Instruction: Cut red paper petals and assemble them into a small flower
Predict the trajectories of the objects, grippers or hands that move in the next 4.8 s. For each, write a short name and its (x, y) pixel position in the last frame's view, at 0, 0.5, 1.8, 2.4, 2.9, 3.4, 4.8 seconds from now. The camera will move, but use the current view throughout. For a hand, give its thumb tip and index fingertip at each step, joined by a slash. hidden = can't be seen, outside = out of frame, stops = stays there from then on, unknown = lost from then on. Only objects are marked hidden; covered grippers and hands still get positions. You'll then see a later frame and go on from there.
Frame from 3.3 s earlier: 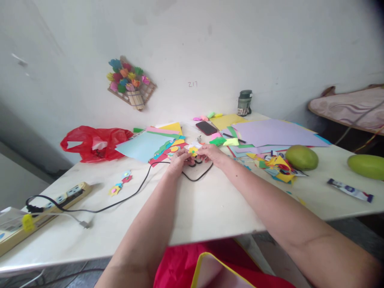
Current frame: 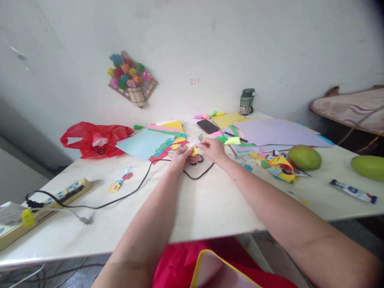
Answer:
right hand: (199, 145)/(199, 147) (196, 149)/(195, 152) (197, 150)/(196, 152) (205, 143)/(203, 145) (198, 141)/(203, 150) (206, 146)/(211, 150) (197, 148)/(201, 151)

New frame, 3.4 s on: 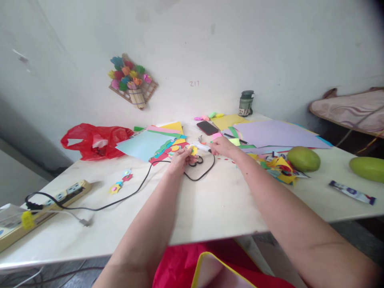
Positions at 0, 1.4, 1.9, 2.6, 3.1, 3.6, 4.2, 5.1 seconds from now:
right hand: (205, 147)/(211, 152) (197, 150)/(201, 152) (197, 150)/(201, 153) (197, 149)/(200, 151) (196, 152)/(201, 154) stops

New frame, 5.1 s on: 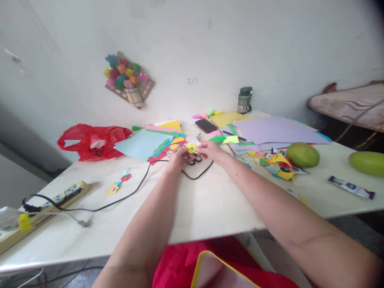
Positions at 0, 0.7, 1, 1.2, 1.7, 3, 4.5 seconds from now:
yellow paper flower: (191, 147) (194, 148) (194, 147) (193, 147) (193, 148) (189, 148) (152, 153)
left hand: (188, 147)/(188, 151) (195, 150)/(193, 153) (195, 151)/(191, 153) (192, 150)/(189, 152) (192, 151)/(188, 152) (187, 152)/(184, 155) (148, 156)/(148, 157)
right hand: (194, 150)/(198, 152) (197, 147)/(199, 149) (195, 148)/(198, 149) (195, 149)/(197, 150) (197, 143)/(198, 149) (197, 141)/(199, 150) (194, 149)/(196, 155)

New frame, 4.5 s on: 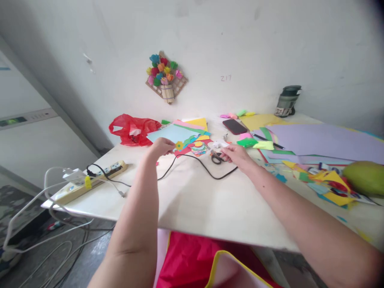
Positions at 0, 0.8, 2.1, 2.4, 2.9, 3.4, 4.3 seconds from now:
yellow paper flower: (179, 146) (146, 163) stops
black-handled scissors: (216, 157) (216, 157) (216, 157) (216, 157) (216, 157) (219, 156) (241, 132)
left hand: (176, 148)/(176, 150) (142, 157)/(142, 156) (188, 134)/(188, 140) (207, 146)/(208, 147) (207, 153)/(208, 150) (204, 153)/(208, 148) (203, 149)/(207, 148)
right hand: (220, 149)/(221, 155) (217, 153)/(221, 159) (221, 140)/(219, 140) (235, 143)/(233, 141) (216, 155)/(218, 151) (222, 156)/(218, 153) (242, 138)/(243, 135)

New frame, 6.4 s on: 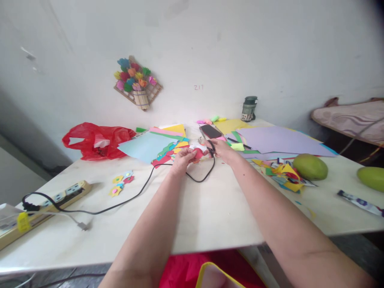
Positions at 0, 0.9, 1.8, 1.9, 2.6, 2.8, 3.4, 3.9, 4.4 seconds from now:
black-handled scissors: (209, 143) (206, 145) (206, 154) (206, 154) (207, 146) (206, 144) (204, 144) (205, 150) (206, 154)
right hand: (202, 144)/(202, 146) (201, 151)/(200, 146) (200, 156)/(206, 160) (200, 157)/(206, 160) (202, 153)/(203, 146) (202, 152)/(203, 146) (201, 152)/(201, 145) (202, 155)/(208, 157) (203, 159)/(208, 161)

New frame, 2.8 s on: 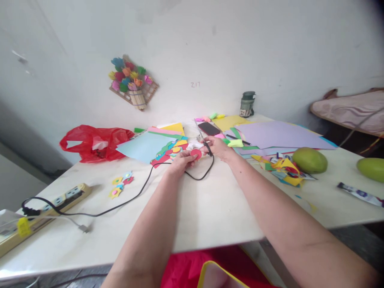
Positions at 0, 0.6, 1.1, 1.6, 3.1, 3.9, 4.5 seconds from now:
black-handled scissors: (205, 142) (202, 142) (204, 148) (205, 152) stops
small red paper piece: (196, 154) (195, 153) (191, 150) stops
left hand: (199, 156)/(195, 158) (199, 155)/(197, 156) (195, 151)/(193, 153) (193, 149)/(190, 152) (192, 151)/(190, 153) stops
right hand: (201, 150)/(201, 143) (200, 150)/(199, 143) (200, 153)/(207, 155) (202, 157)/(207, 159) (200, 158)/(206, 161) (204, 158)/(208, 160) (200, 157)/(207, 157)

